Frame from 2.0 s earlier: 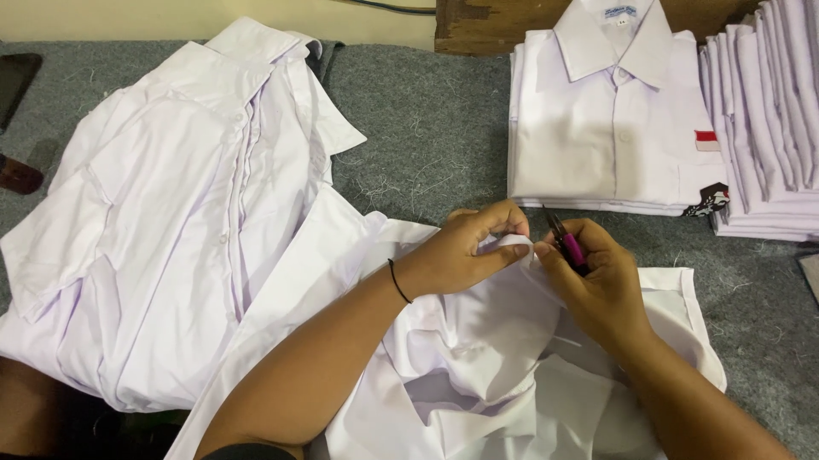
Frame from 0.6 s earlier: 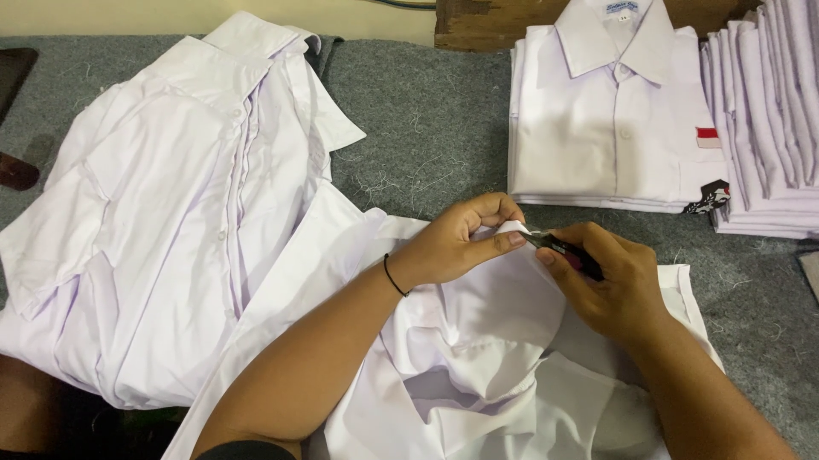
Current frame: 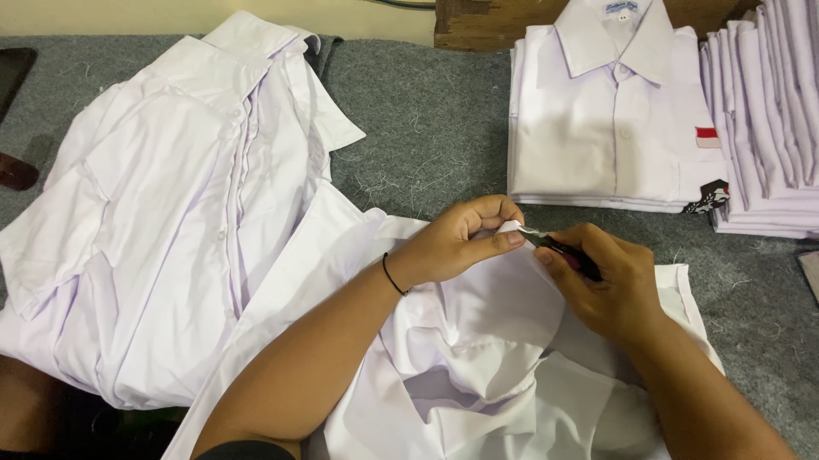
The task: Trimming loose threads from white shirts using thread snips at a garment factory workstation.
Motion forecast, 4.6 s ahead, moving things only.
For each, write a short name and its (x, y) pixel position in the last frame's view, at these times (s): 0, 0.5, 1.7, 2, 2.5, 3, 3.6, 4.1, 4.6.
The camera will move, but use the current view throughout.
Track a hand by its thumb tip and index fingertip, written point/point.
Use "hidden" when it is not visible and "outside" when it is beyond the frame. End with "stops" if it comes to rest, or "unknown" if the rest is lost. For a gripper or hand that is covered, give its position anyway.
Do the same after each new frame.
pink and black thread snips: (561, 248) (561, 250) (566, 253) (589, 239) (580, 220) (589, 233) (592, 235) (595, 242) (588, 248)
left hand: (519, 237)/(521, 233) (519, 236)/(522, 234) (518, 234)/(522, 231) (521, 233)/(521, 231) (519, 232)/(529, 219) (526, 244)/(530, 224) (530, 248)/(532, 225) (525, 237)/(527, 234) (527, 238)/(529, 227)
right hand: (544, 251)/(552, 241) (543, 248)/(550, 241) (547, 250)/(555, 243) (571, 237)/(579, 229) (588, 220)/(567, 219) (543, 248)/(569, 235) (541, 246)/(569, 234) (576, 235)/(566, 234) (559, 255)/(566, 223)

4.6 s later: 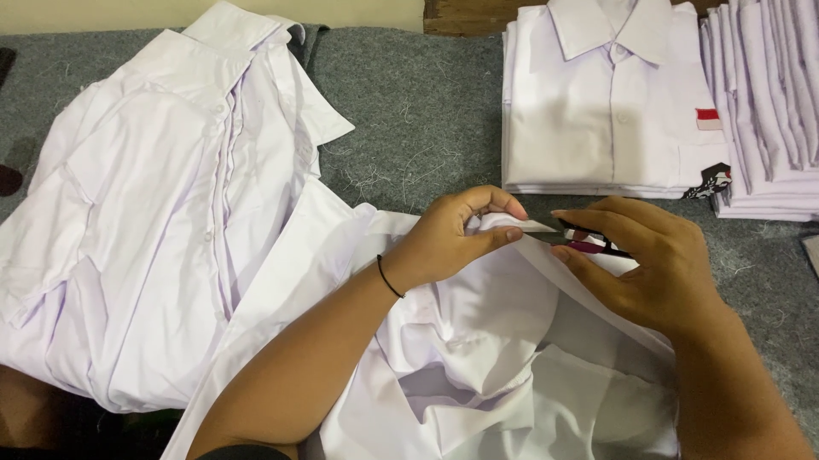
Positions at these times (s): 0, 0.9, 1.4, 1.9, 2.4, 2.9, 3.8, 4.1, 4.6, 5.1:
pink and black thread snips: (582, 239) (581, 235) (580, 235) (579, 236) (578, 236) (589, 217) (566, 231) (559, 231) (571, 232) (563, 223)
left hand: (520, 230)/(521, 219) (517, 226)/(513, 218) (516, 228)/(512, 221) (515, 229)/(505, 221) (515, 229)/(505, 221) (515, 231)/(512, 216) (517, 234)/(520, 223) (513, 229)/(522, 229) (514, 245)/(528, 201) (532, 254)/(530, 207)
right hand: (553, 248)/(560, 214) (559, 245)/(556, 217) (557, 242)/(554, 218) (557, 242)/(556, 222) (554, 243)/(555, 222) (567, 229)/(576, 195) (538, 243)/(548, 209) (537, 238)/(545, 214) (548, 237)/(562, 211) (552, 230)/(562, 198)

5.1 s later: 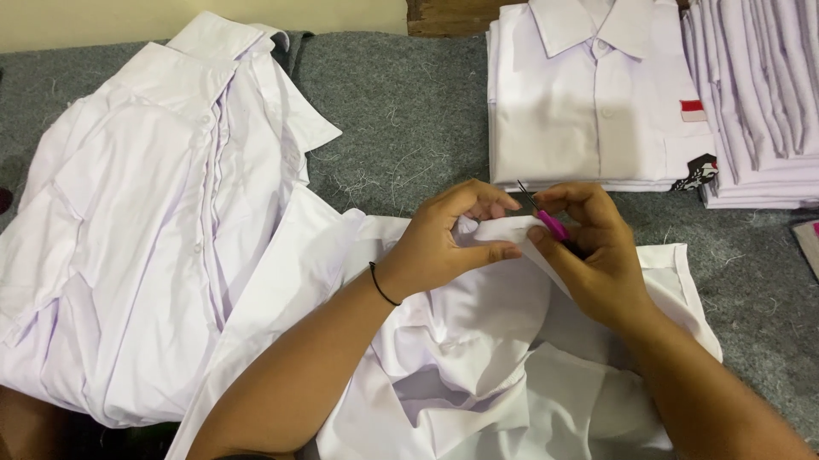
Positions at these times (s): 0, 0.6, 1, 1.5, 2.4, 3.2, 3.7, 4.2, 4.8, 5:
pink and black thread snips: (549, 221) (572, 206) (575, 235) (565, 236) (561, 239) (567, 236) (571, 233) (569, 246) (568, 239) (568, 239)
left hand: (518, 253)/(514, 206) (509, 229)/(509, 219) (505, 230)/(500, 226) (503, 233)/(503, 226) (504, 236)/(504, 230) (505, 235)/(504, 230) (509, 239)/(505, 228) (507, 237)/(511, 227) stops
right hand: (538, 228)/(547, 196) (564, 210)/(560, 180) (546, 244)/(542, 209) (541, 245)/(532, 216) (537, 247)/(530, 221) (540, 240)/(533, 218) (541, 243)/(538, 207) (549, 259)/(541, 221) (557, 243)/(542, 235) (559, 243)/(545, 241)

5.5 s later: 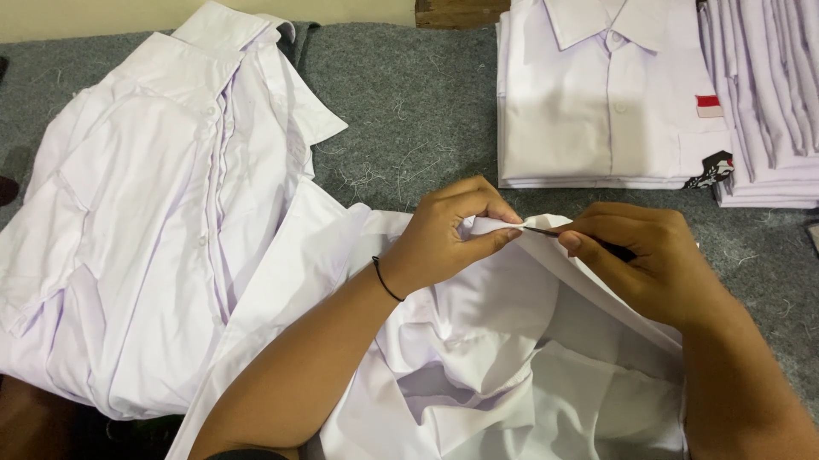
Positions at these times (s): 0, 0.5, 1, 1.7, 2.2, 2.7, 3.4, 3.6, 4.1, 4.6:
right hand: (566, 238)/(556, 240) (563, 241)/(538, 225) (554, 257)/(542, 220) (557, 245)/(549, 214) (552, 243)/(542, 215) (551, 246)/(545, 217) (549, 242)/(545, 220) (553, 245)/(552, 207) (548, 249)/(541, 218) (548, 248)/(541, 219)

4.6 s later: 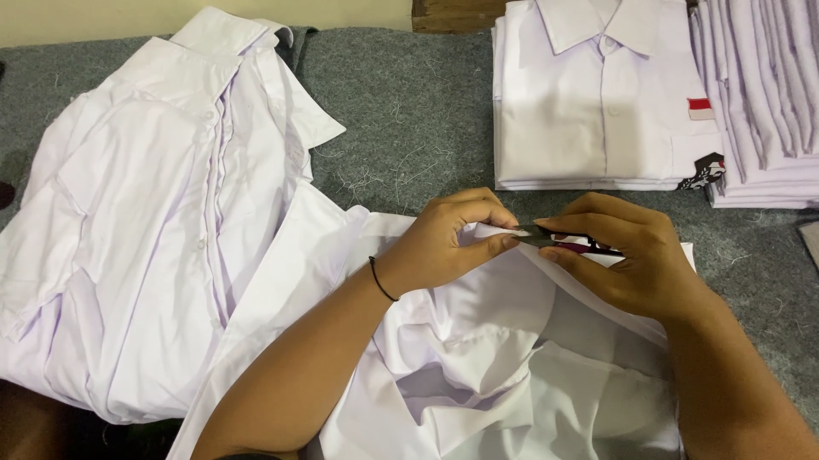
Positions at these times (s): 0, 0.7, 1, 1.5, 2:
pink and black thread snips: (566, 240) (564, 240) (580, 230) (572, 186) (589, 210)
unfolded white shirt: (466, 346) (465, 348) (465, 349) (469, 348) (470, 365)
left hand: (514, 240)/(516, 233) (518, 239)/(516, 235) (514, 236)/(513, 231) (504, 237)/(520, 214) (491, 261)/(503, 244)
right hand: (544, 250)/(537, 221) (543, 246)/(538, 225) (549, 238)/(550, 205) (576, 190)/(567, 198) (542, 243)/(586, 235)

